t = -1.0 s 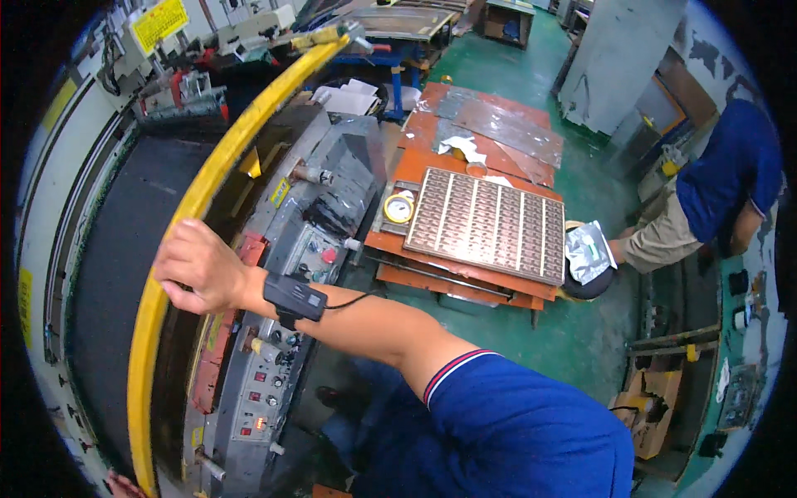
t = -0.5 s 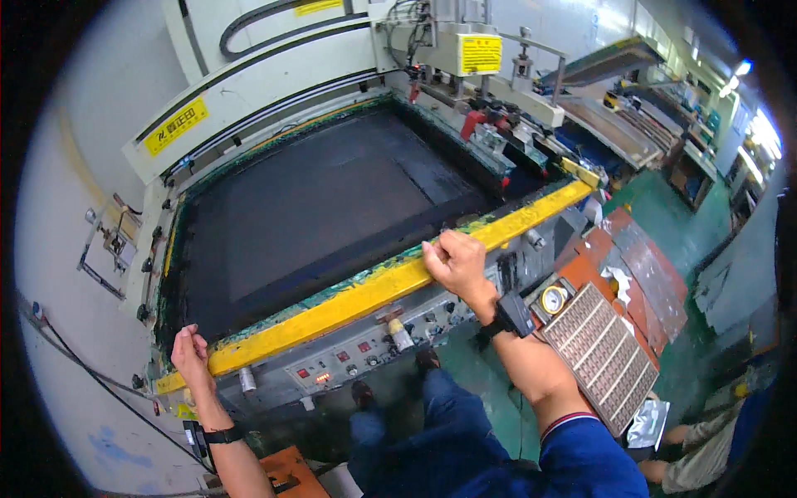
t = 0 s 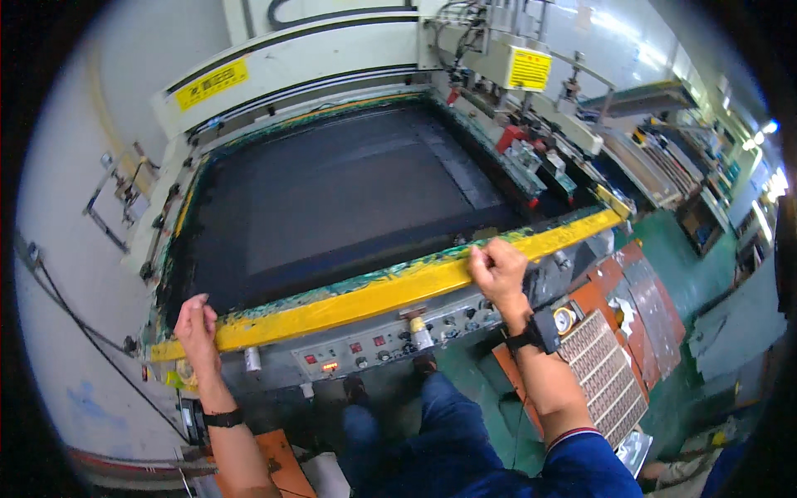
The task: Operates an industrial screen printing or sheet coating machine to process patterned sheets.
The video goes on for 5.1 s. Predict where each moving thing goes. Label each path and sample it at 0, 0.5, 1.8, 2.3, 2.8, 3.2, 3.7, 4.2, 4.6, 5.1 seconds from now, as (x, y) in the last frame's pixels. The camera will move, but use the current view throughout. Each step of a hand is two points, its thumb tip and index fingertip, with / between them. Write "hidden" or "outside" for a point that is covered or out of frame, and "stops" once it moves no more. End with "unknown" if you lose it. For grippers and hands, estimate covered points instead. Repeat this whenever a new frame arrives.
left hand: (196, 300)/(204, 298) (195, 305)/(203, 302) (193, 312)/(200, 307) (206, 308)/(214, 303) (200, 310)/(207, 306) (198, 312)/(204, 307) (180, 313)/(184, 302) (181, 302)/(185, 294) (179, 294)/(185, 293) (183, 294)/(189, 290)
right hand: (475, 248)/(487, 262) (474, 250)/(488, 265) (472, 252)/(483, 266) (489, 246)/(498, 259) (483, 251)/(493, 266) (479, 253)/(489, 267) (468, 329)/(475, 325) (551, 364)/(554, 350) (551, 359)/(547, 346) (547, 361)/(557, 343)

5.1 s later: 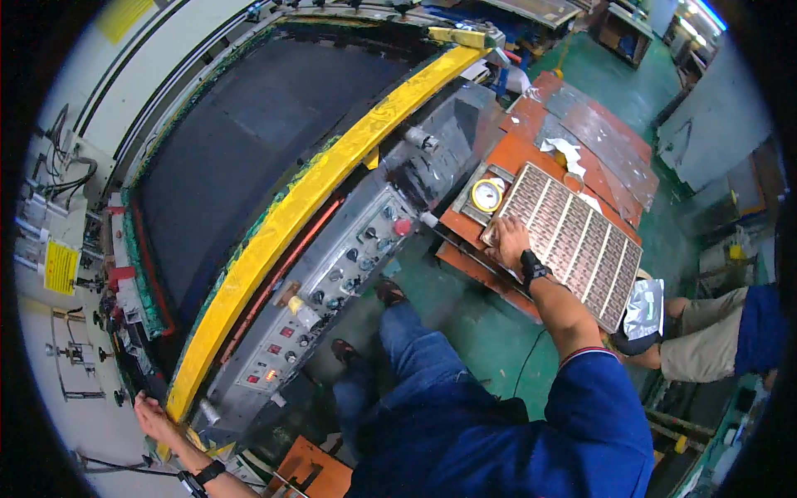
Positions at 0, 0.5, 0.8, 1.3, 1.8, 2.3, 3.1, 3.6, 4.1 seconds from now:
copper patterned sheet: (569, 244) (571, 246) (554, 273) (651, 196) (429, 330) (219, 441) outside (469, 408) (439, 365)
left hand: (137, 398)/(140, 390) (138, 400)/(143, 392) (228, 379)/(232, 370) (441, 327)/(434, 298) (339, 367)/(343, 354) (250, 429)/(252, 426) (361, 397)/(355, 394) (351, 403)/(307, 390) (366, 360)/(353, 336)
right hand: (495, 246)/(498, 223) (499, 246)/(499, 229) (487, 309)/(478, 299) unknown

